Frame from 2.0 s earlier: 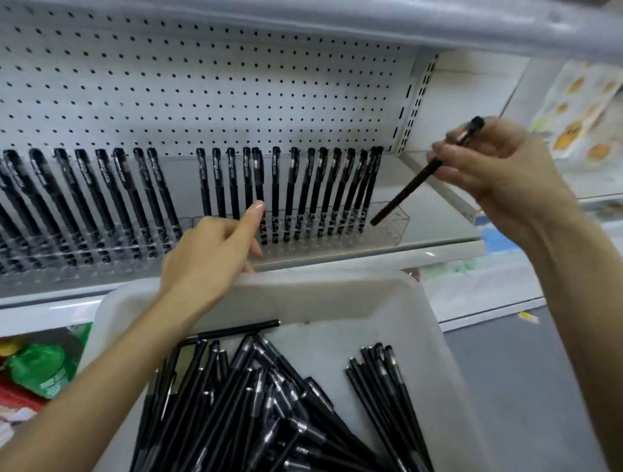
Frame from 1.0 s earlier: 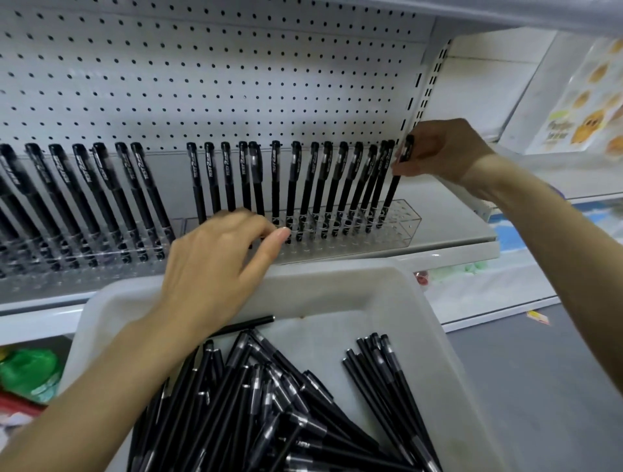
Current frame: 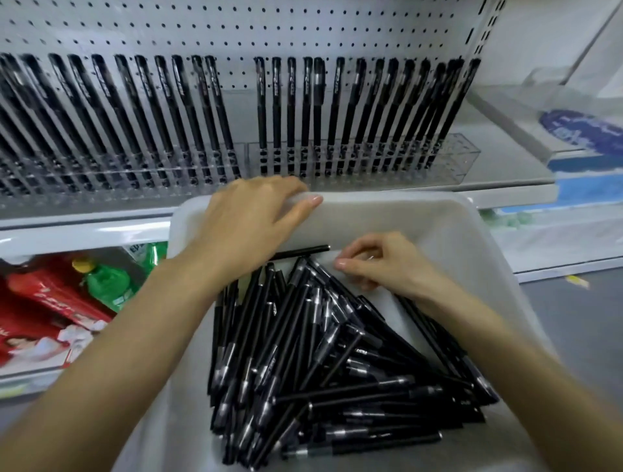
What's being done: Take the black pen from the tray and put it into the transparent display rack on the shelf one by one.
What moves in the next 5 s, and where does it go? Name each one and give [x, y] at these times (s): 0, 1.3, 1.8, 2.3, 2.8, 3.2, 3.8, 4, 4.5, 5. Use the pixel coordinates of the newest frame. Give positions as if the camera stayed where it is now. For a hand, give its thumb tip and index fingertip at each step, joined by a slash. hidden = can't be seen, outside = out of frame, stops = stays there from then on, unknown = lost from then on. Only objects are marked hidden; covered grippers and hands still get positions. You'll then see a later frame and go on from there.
black pen: hidden [398, 162] [570, 29] [498, 82] [471, 112] [467, 115] [467, 115] [467, 115] [467, 115] hidden
black pen: hidden hidden hidden hidden hidden [414, 327] [345, 330] [329, 311] [114, 173] outside
left hand: [320, 193]/[313, 189] [404, 193]/[406, 182] [408, 169]/[393, 124] [404, 199]/[374, 134] [398, 202]/[376, 135] [351, 184]/[332, 154] [242, 213]/[252, 186] [206, 213]/[225, 190] [40, 178]/[78, 166] outside
right hand: [331, 267]/[337, 267] [427, 119]/[419, 118] outside [506, 62]/[514, 51] [481, 112]/[487, 92] [410, 210]/[412, 212] [311, 306]/[323, 296] [298, 278]/[306, 266] [118, 114]/[138, 113] outside

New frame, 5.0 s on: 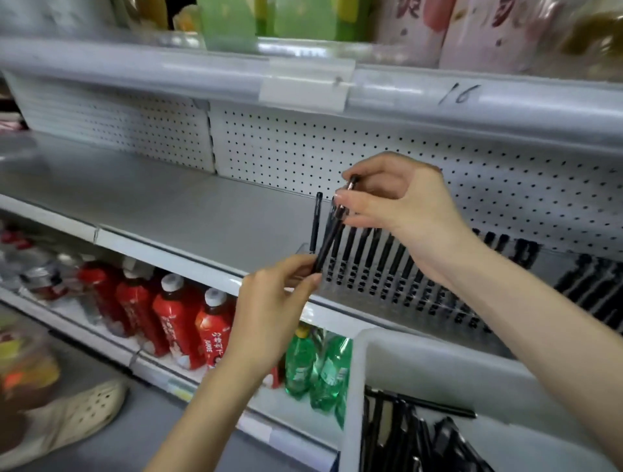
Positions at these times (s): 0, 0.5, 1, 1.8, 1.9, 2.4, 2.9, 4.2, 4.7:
black pen: [333, 229] [314, 207] [306, 232] [311, 238] stops
black pen: hidden hidden hidden hidden hidden [405, 471] [384, 451] [348, 210] [324, 227]
left hand: [318, 275]/[321, 258] [303, 263]/[285, 235] [308, 274]/[292, 244] [310, 295]/[292, 260] [351, 335]/[320, 291] [375, 392]/[381, 359] [352, 375]/[361, 352] [298, 274]/[285, 249] [305, 277]/[291, 248]
right hand: [333, 198]/[340, 176] [316, 181]/[333, 164] [307, 202]/[313, 194] [344, 232]/[348, 218] [377, 277]/[379, 267] [428, 421]/[435, 407] [394, 415]/[407, 401] [358, 181]/[368, 166] [332, 199]/[335, 189]

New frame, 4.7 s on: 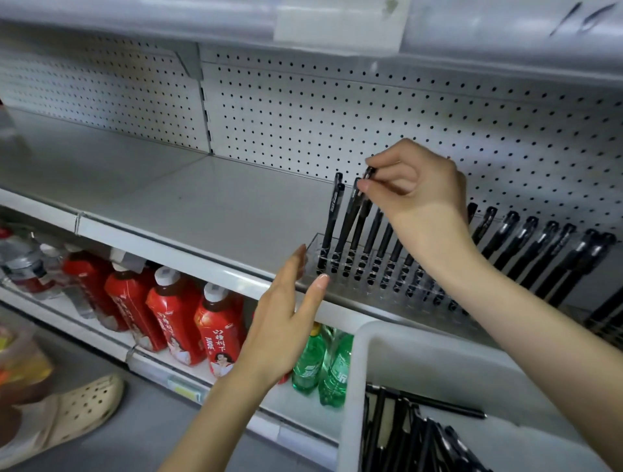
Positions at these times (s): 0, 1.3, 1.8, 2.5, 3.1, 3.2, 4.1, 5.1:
black pen: [351, 216] [346, 230] stops
black pen: hidden outside [471, 417] [461, 359] [434, 395] [423, 383] [382, 204] [358, 231]
left hand: [327, 277]/[306, 239] [387, 383]/[386, 366] [422, 379]/[411, 344] [435, 378]/[438, 373] [431, 370]/[392, 327] [412, 340]/[375, 305] [326, 264]/[318, 242] [320, 259]/[315, 243]
right hand: [360, 180]/[366, 168] [424, 445]/[433, 441] [531, 378]/[521, 367] [529, 397]/[519, 354] [402, 383]/[395, 369] [398, 367]/[399, 355] [381, 191]/[406, 157] [353, 201]/[365, 188]

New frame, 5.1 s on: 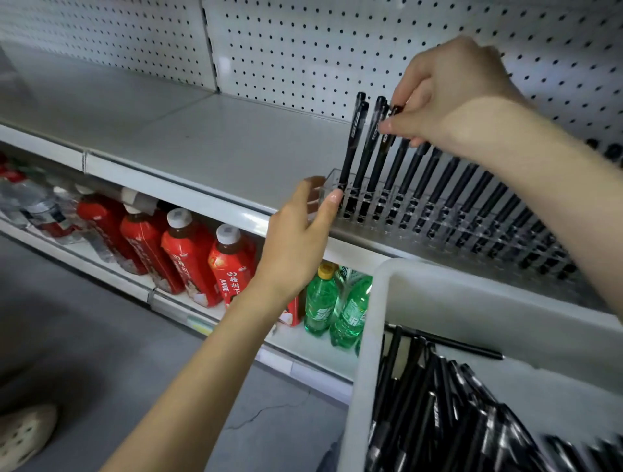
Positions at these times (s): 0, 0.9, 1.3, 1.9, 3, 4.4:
black pen: hidden hidden outside outside [463, 310] [402, 158]
left hand: [337, 191]/[332, 176] [409, 331]/[399, 311] [422, 347]/[417, 327] [411, 323]/[395, 295] [420, 285]/[400, 264] [348, 212]/[334, 167]
right hand: [377, 124]/[391, 108] [439, 376]/[436, 361] [421, 427]/[428, 406] [482, 453]/[481, 442] [455, 319]/[444, 309] [407, 121]/[423, 95]

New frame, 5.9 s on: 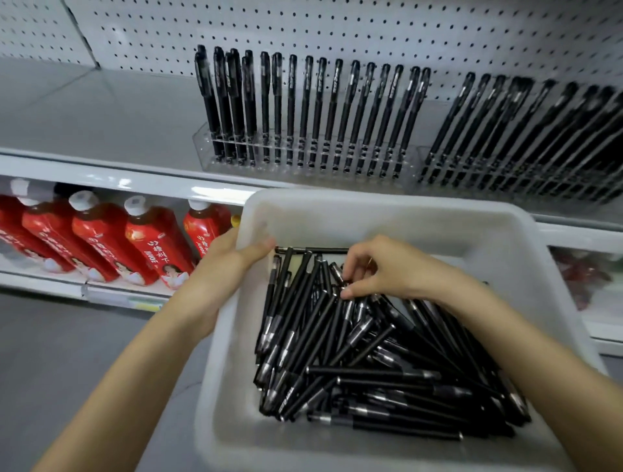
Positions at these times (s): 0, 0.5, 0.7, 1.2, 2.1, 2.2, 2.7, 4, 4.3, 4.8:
black pen: [334, 336] [345, 332] [344, 329] [335, 195] [273, 58] [263, 64] [259, 108] [265, 113] stops
black pen: hidden hidden hidden hidden hidden hidden hidden [332, 302] [341, 288] [349, 158]
left hand: [275, 237]/[282, 229] [286, 236]/[293, 231] [280, 226]/[273, 217] [338, 211]/[345, 197] [212, 142]/[199, 115] [217, 142]/[206, 116] [222, 138]/[210, 109] [272, 216]/[280, 207] [272, 213]/[277, 207] [285, 181]/[298, 176]
right hand: [336, 298]/[342, 283] [341, 309]/[340, 288] [345, 298]/[344, 286] [351, 158]/[341, 149] [277, 22]/outside [269, 26]/[282, 2] [252, 73]/[259, 58] [326, 275]/[331, 266] [332, 251]/[339, 248] [410, 134]/[400, 135]

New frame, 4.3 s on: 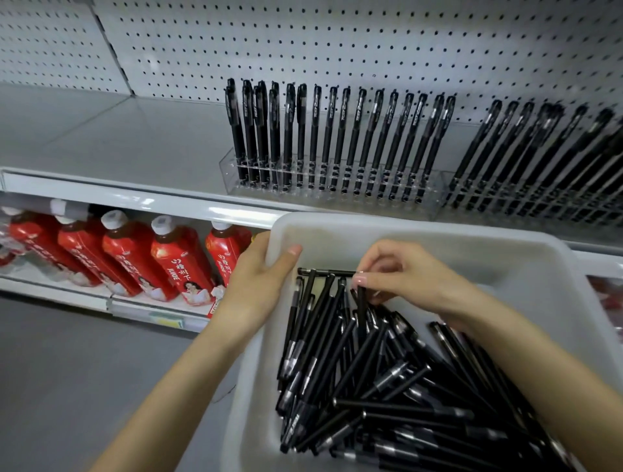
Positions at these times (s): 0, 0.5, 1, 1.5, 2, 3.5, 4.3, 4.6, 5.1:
black pen: [362, 316] [375, 191] [344, 210] [330, 155] [302, 96] [301, 142] stops
black pen: hidden hidden hidden hidden hidden [421, 354] [425, 348] [408, 278] [336, 216]
left hand: [295, 240]/[299, 232] [311, 213]/[323, 207] [300, 193]/[289, 182] [226, 143]/[229, 138] [236, 171]/[217, 146] [305, 239]/[290, 199] [306, 241]/[291, 204] [345, 223]/[339, 201] [350, 230]/[356, 213]
right hand: [354, 278]/[360, 275] [437, 167]/[426, 167] [304, 203]/[305, 194] [297, 117]/[289, 72] [305, 75]/[319, 44] [387, 321]/[391, 314] [397, 319]/[402, 308] [412, 230]/[400, 212] [350, 157]/[346, 137]

